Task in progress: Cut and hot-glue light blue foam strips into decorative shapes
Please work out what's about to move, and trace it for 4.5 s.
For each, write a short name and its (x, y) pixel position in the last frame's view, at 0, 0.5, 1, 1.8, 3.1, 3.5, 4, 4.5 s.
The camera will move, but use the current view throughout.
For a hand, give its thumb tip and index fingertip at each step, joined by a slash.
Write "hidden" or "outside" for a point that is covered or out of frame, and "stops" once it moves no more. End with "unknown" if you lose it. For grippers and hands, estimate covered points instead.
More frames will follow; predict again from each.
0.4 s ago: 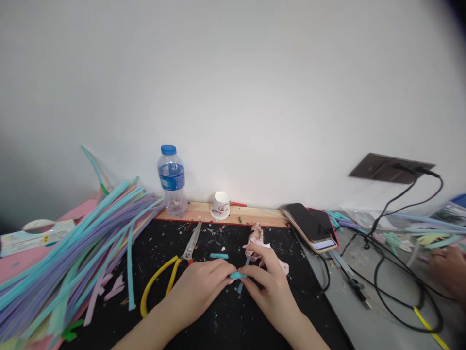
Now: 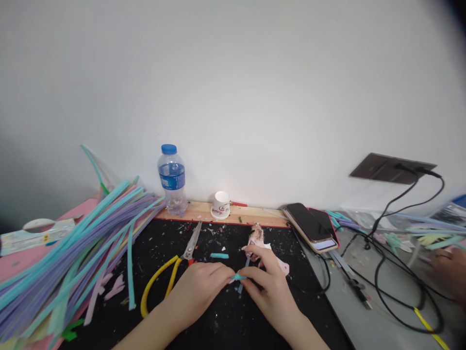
left hand: (230, 278)/(237, 281) (231, 278)/(238, 275) (227, 265)/(234, 267) (234, 270)/(227, 265) (226, 255)/(221, 248) (219, 254)/(221, 248) (213, 252)/(217, 261) (219, 255)/(226, 252)

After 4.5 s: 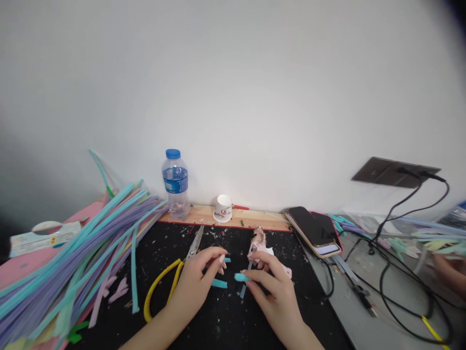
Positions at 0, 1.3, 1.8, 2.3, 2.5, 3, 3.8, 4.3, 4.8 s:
left hand: (222, 258)/(228, 256) (220, 262)/(223, 270) (215, 272)/(221, 281) (222, 258)/(228, 263) (219, 264)/(222, 274) (216, 280)/(222, 289) (216, 253)/(219, 250) (202, 236)/(193, 218) (235, 287)/(242, 276)

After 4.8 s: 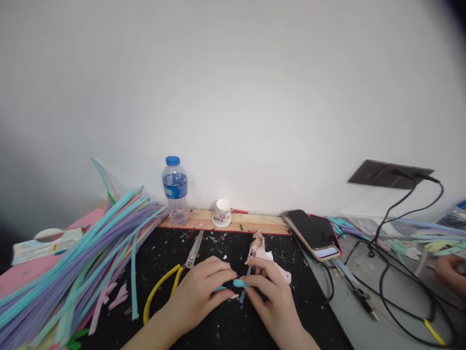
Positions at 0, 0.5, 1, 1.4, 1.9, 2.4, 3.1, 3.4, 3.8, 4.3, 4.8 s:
short folded light blue foam piece: (240, 283) (238, 287) (237, 285) (238, 280) (222, 274) stops
long forked light blue foam piece: (220, 289) (220, 289) (220, 289) (220, 289) (220, 289) (216, 286) (238, 290) (236, 279) (236, 280) (240, 292) (244, 297)
left hand: (234, 291)/(241, 280) (234, 286)/(237, 293) (232, 283)/(236, 288) (228, 279)/(235, 282) (218, 268)/(219, 278) (215, 277)/(215, 275) (228, 291)/(230, 296) (235, 281)/(234, 289) (238, 281)/(239, 287) (241, 295)/(240, 304) (241, 299)/(241, 306)
right hand: (251, 282)/(242, 282) (249, 284)/(241, 288) (249, 283)/(242, 285) (251, 281)/(244, 275) (259, 272)/(251, 269) (270, 265)/(261, 261) (243, 291)/(240, 299) (247, 285)/(239, 296) (249, 283)/(240, 298) (253, 280)/(248, 293) (256, 280)/(252, 294)

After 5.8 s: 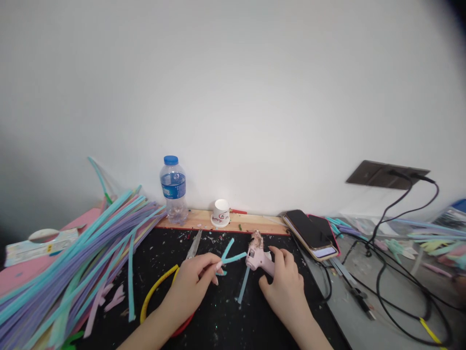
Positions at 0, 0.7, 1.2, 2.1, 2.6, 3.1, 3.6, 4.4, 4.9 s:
pink hot glue gun: (258, 256) (263, 263) (259, 265) (258, 265) (258, 263) stops
right hand: (271, 273)/(270, 249) (255, 276)/(257, 278) (252, 278)/(256, 286) (253, 278)/(253, 282) (254, 277)/(251, 277) (254, 275)/(252, 279) (255, 274)/(254, 279) (255, 272)/(253, 276) (256, 271)/(254, 272)

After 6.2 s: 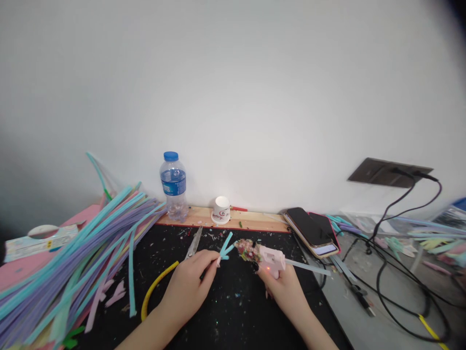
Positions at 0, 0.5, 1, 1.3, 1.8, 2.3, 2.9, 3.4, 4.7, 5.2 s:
long forked light blue foam piece: (226, 248) (226, 247) (225, 247) (225, 247) (226, 246) (230, 253) (239, 277) (240, 278) (236, 280) (235, 280)
pink hot glue gun: (264, 257) (265, 256) (266, 256) (266, 255) (268, 253) (253, 253) (251, 247) stops
left hand: (215, 262)/(224, 261) (215, 261)/(222, 261) (214, 260)/(221, 260) (214, 260)/(221, 261) (214, 260)/(219, 262) (217, 261)/(221, 269) (226, 282)/(228, 294) (228, 281)/(228, 294) (229, 282)/(233, 281) (228, 279)/(229, 281)
right hand: (259, 267)/(262, 277) (260, 266)/(259, 270) (260, 265)/(262, 274) (261, 264)/(259, 269) (265, 260)/(262, 263) (264, 267)/(260, 247) (250, 284)/(240, 261) (253, 276)/(244, 267) (248, 278)/(240, 277) (247, 279)/(240, 279)

